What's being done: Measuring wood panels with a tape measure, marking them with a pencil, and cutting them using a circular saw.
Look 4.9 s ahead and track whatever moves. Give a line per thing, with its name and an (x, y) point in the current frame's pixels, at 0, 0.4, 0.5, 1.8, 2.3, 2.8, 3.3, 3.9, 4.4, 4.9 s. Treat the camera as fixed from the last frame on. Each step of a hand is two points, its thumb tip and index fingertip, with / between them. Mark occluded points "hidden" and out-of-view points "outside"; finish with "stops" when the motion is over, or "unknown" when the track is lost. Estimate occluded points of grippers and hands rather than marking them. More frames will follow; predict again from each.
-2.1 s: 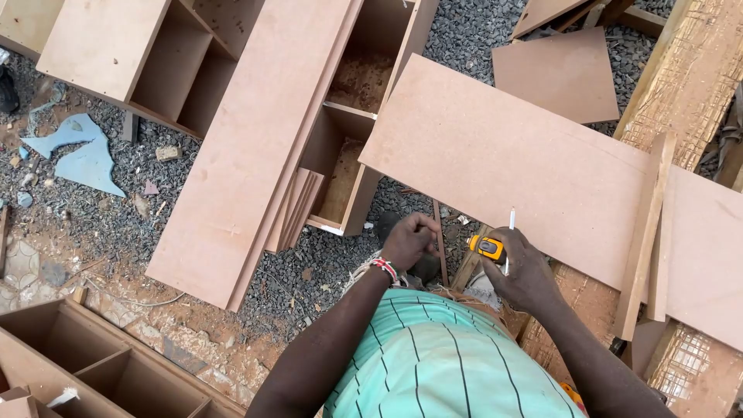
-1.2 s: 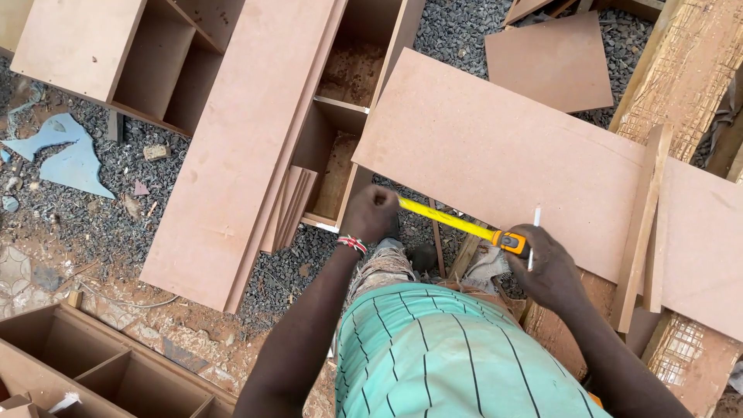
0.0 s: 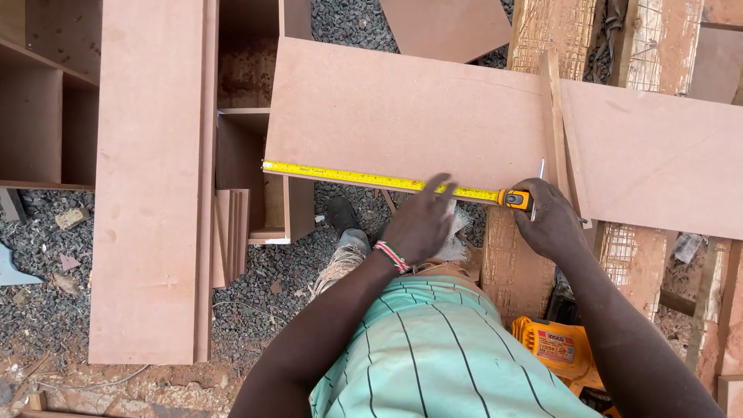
yellow and black tape measure: (517, 200) (520, 202) (520, 201) (535, 212) (537, 213) (538, 213) (539, 212) (519, 201) (518, 133) (538, 74)
pencil: (537, 189) (543, 192) (544, 192) (487, 206) (487, 206) (487, 205) (488, 205) (534, 208) (538, 147) (565, 94)
left hand: (452, 214)/(455, 183) (497, 251)/(493, 197) (497, 251)/(492, 197) (491, 251)/(474, 239) (492, 254)/(476, 239) (489, 253)/(473, 242) (491, 254)/(474, 242) (493, 253)/(492, 198) (402, 130)/(388, 91) (397, 97)/(368, 56)
right hand: (517, 214)/(516, 190) (521, 216)/(521, 191) (520, 216)/(521, 190) (465, 201)/(463, 195) (465, 201)/(464, 197) (465, 203)/(464, 199) (466, 201)/(464, 195) (508, 216)/(520, 184) (523, 151)/(521, 126) (543, 102)/(543, 77)

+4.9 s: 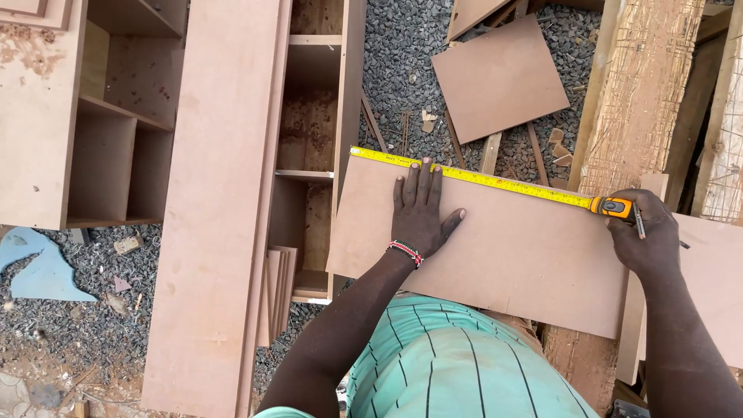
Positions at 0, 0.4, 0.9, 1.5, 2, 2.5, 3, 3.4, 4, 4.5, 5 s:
yellow and black tape measure: (614, 208) (618, 198) (614, 201) (625, 203) (627, 197) (627, 197) (625, 197) (623, 200) (619, 199) outside outside
pencil: (639, 221) (637, 216) (636, 215) (571, 199) (569, 199) (568, 202) (568, 200) (567, 200) (642, 197) outside outside
left hand: (463, 209)/(437, 167) (549, 244)/(538, 191) (596, 259)/(590, 203) (599, 257)/(577, 234) (599, 246)/(578, 240) (596, 243)/(578, 241) (595, 247)/(579, 239) (595, 251)/(577, 236) (595, 254)/(595, 199) (506, 269)/(503, 225) (614, 333)/(632, 284)
right hand: (613, 222)/(614, 199) (618, 215)/(616, 191) (615, 216)/(615, 190) (557, 193)/(555, 187) (557, 194)/(553, 190) (555, 193)/(553, 189) (556, 192)/(552, 190) (551, 193)/(549, 189) (603, 194)/(622, 188) outside outside

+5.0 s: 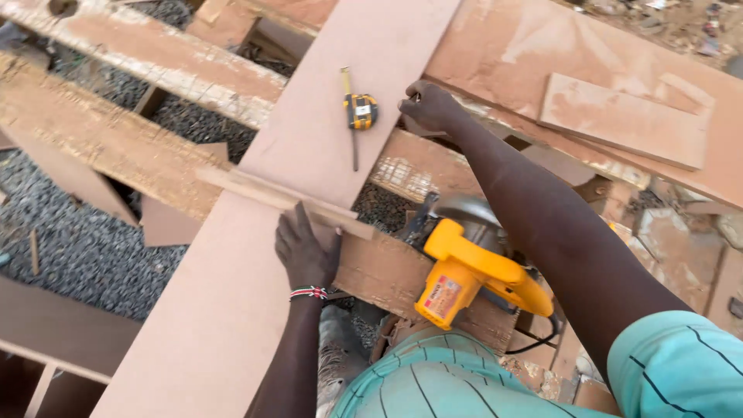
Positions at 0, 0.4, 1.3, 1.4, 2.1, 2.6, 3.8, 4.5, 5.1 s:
pencil: (416, 98) (592, 97) hidden hidden (300, 242) (309, 257) (284, 272) stops
short rectangular wooden board: (623, 121) (627, 116) (485, 65) (468, 63) (272, 255) (250, 244) (249, 255) stops
left hand: (339, 231)/(298, 207) (358, 198)/(331, 165) (275, 266)/(269, 254) (279, 261)/(275, 248) (284, 289)/(272, 273) (262, 277)/(248, 262) (276, 308)/(230, 277) stops
right hand: (401, 103)/(411, 93) (555, 129)/(591, 84) (477, 153)/(415, 60) (477, 153)/(415, 60) (347, 250)/(301, 260) (332, 267)/(290, 260) (295, 331)/(276, 287) (290, 333)/(271, 290) (293, 332)/(272, 292)

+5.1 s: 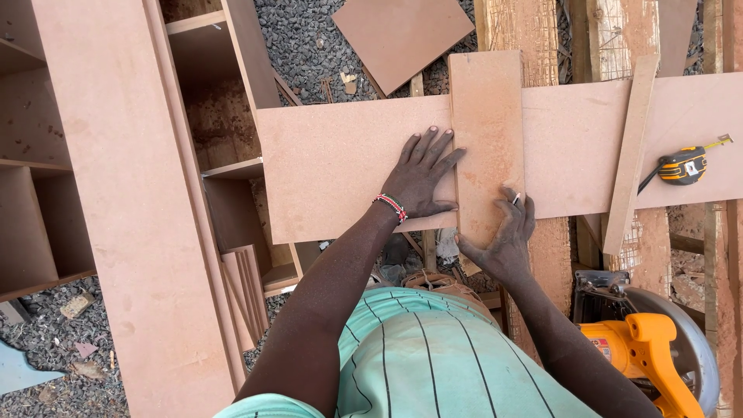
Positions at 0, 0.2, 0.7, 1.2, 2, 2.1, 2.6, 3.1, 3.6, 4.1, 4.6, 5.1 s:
pencil: (514, 202) (514, 202) (513, 203) (513, 201) (506, 185) stops
short rectangular wooden board: (489, 156) (487, 157) (487, 157) (486, 154) (486, 118) (485, 118) (485, 120) stops
right hand: (456, 239)/(492, 203) (457, 239)/(493, 203) (457, 239)/(492, 203) (455, 240)/(493, 202) (453, 209)/(493, 170) stops

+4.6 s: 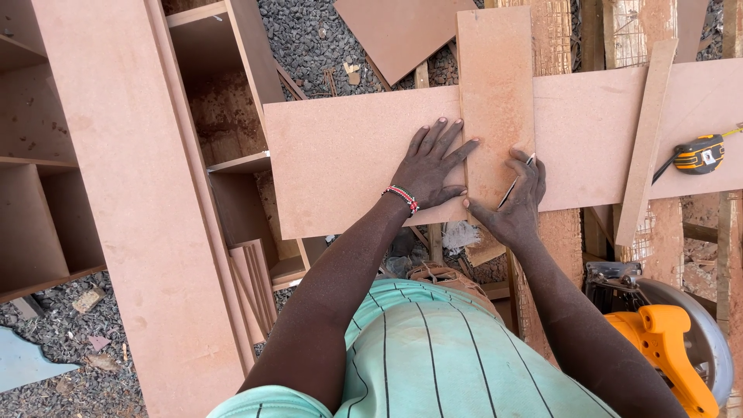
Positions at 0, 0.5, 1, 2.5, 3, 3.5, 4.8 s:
pencil: (517, 180) (517, 179) (538, 172) (574, 156) stops
yellow C-clamp: hidden hidden hidden (695, 411) (667, 397) outside (544, 283)
left hand: (466, 192)/(476, 141) (466, 190)/(477, 140) (465, 192)/(477, 140) (448, 192)/(444, 125) (414, 202)/(396, 153) (574, 221)/(595, 179) (572, 268)/(602, 219)
right hand: (462, 200)/(505, 161) (463, 199)/(505, 160) (501, 174)/(528, 158) outside (631, 398)/(644, 401) outside/(722, 360) (530, 251)/(514, 251)

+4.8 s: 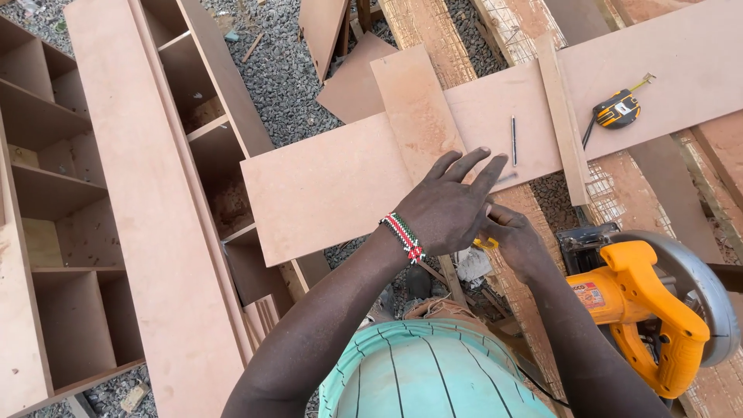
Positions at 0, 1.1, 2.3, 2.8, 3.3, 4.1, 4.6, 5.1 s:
yellow C-clamp: (485, 236) (462, 216) (476, 211) (467, 214) (465, 206) (463, 197) (462, 190) (472, 207)
left hand: (490, 207)/(501, 160) (454, 172)/(446, 136) (498, 180)/(504, 135) (503, 169)/(502, 123) (486, 155)/(478, 111) (495, 205)/(509, 148) (445, 189)/(453, 169) (505, 160)/(505, 167)
right hand: (471, 214)/(460, 221) (458, 202)/(450, 205) (465, 187)/(455, 178) (459, 202)/(456, 190) (456, 206)/(456, 190) (459, 207)/(456, 191) (456, 207)/(454, 189) (459, 216)/(457, 200)

